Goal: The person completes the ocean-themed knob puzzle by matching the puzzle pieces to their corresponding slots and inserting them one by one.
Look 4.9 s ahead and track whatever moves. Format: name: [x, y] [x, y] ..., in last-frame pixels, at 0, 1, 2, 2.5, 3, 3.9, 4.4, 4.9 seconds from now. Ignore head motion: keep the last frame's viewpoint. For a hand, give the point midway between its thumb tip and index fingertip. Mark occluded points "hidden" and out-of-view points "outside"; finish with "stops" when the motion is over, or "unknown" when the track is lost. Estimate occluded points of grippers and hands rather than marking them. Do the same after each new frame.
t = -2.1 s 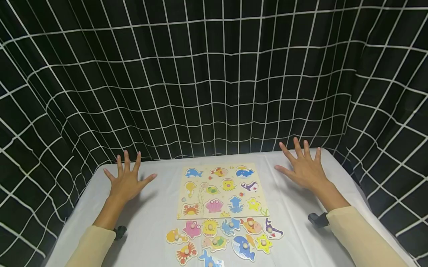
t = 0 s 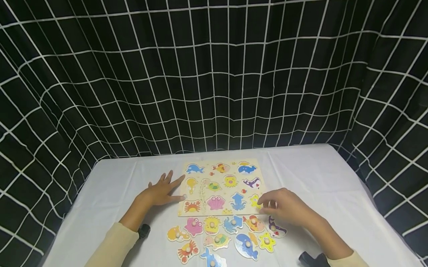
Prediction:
orange fish puzzle piece: [254, 223] [254, 223] [252, 224] [253, 224] [255, 222] [254, 204] [248, 193] [241, 184]
right hand: [264, 201] [258, 216] [258, 214] [258, 214] [259, 211] [259, 196] [253, 185] [247, 178]

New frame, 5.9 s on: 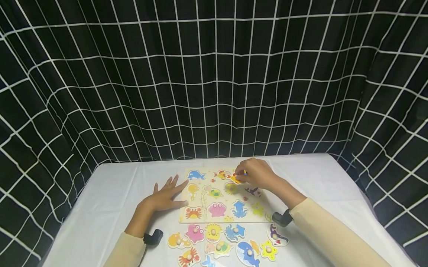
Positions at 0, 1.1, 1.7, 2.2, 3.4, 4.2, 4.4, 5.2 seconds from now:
orange fish puzzle piece: [235, 178] [223, 175] stops
right hand: [243, 173] [231, 169] [229, 169] [229, 169] [238, 179] [244, 211] [243, 218] [242, 222]

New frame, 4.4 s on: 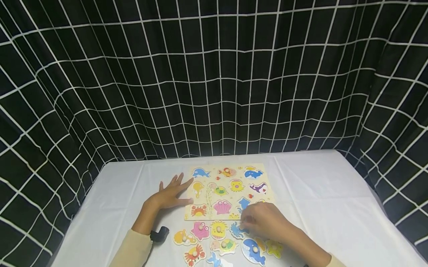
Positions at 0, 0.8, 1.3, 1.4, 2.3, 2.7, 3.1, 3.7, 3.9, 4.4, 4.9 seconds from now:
blue squid puzzle piece: [239, 230] [239, 229] [240, 225] [241, 224] [245, 209] stops
right hand: [248, 216] [247, 220] [249, 213] [249, 212] [251, 198] [249, 196] [249, 197] [265, 200] [271, 206] [281, 228] [283, 227]

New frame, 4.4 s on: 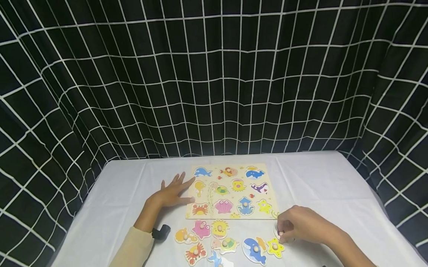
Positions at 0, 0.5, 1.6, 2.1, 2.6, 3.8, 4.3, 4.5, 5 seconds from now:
purple fish puzzle piece: [282, 234] [279, 230] [274, 228] [271, 210] [267, 200] [260, 189] stops
right hand: [282, 228] [283, 227] [281, 220] [278, 205] [274, 194] [267, 184] stops

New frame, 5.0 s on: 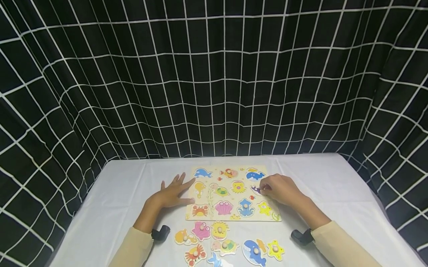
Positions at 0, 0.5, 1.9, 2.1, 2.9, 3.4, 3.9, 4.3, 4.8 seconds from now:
yellow starfish puzzle piece: [276, 250] [276, 250] [276, 250] [275, 251] [272, 239] [269, 218] [267, 209] stops
right hand: [265, 185] [270, 188] [280, 239] [280, 240] [276, 228] [274, 210] [274, 201] [271, 199] [269, 200]

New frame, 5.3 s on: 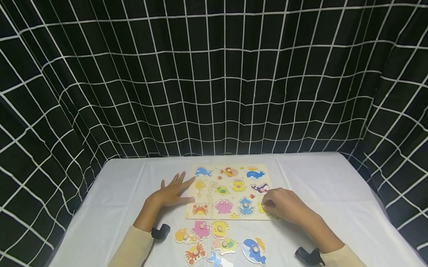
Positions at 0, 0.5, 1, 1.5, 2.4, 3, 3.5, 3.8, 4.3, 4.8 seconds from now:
blue whale puzzle piece: [254, 250] [254, 250] [254, 250] [249, 247] [253, 238] [252, 236] [251, 236] [252, 234] [254, 219] [258, 205]
right hand: [268, 199] [266, 199] [257, 226] [258, 241] [260, 226] [257, 225] [258, 224] [258, 222] [262, 209] [265, 196]

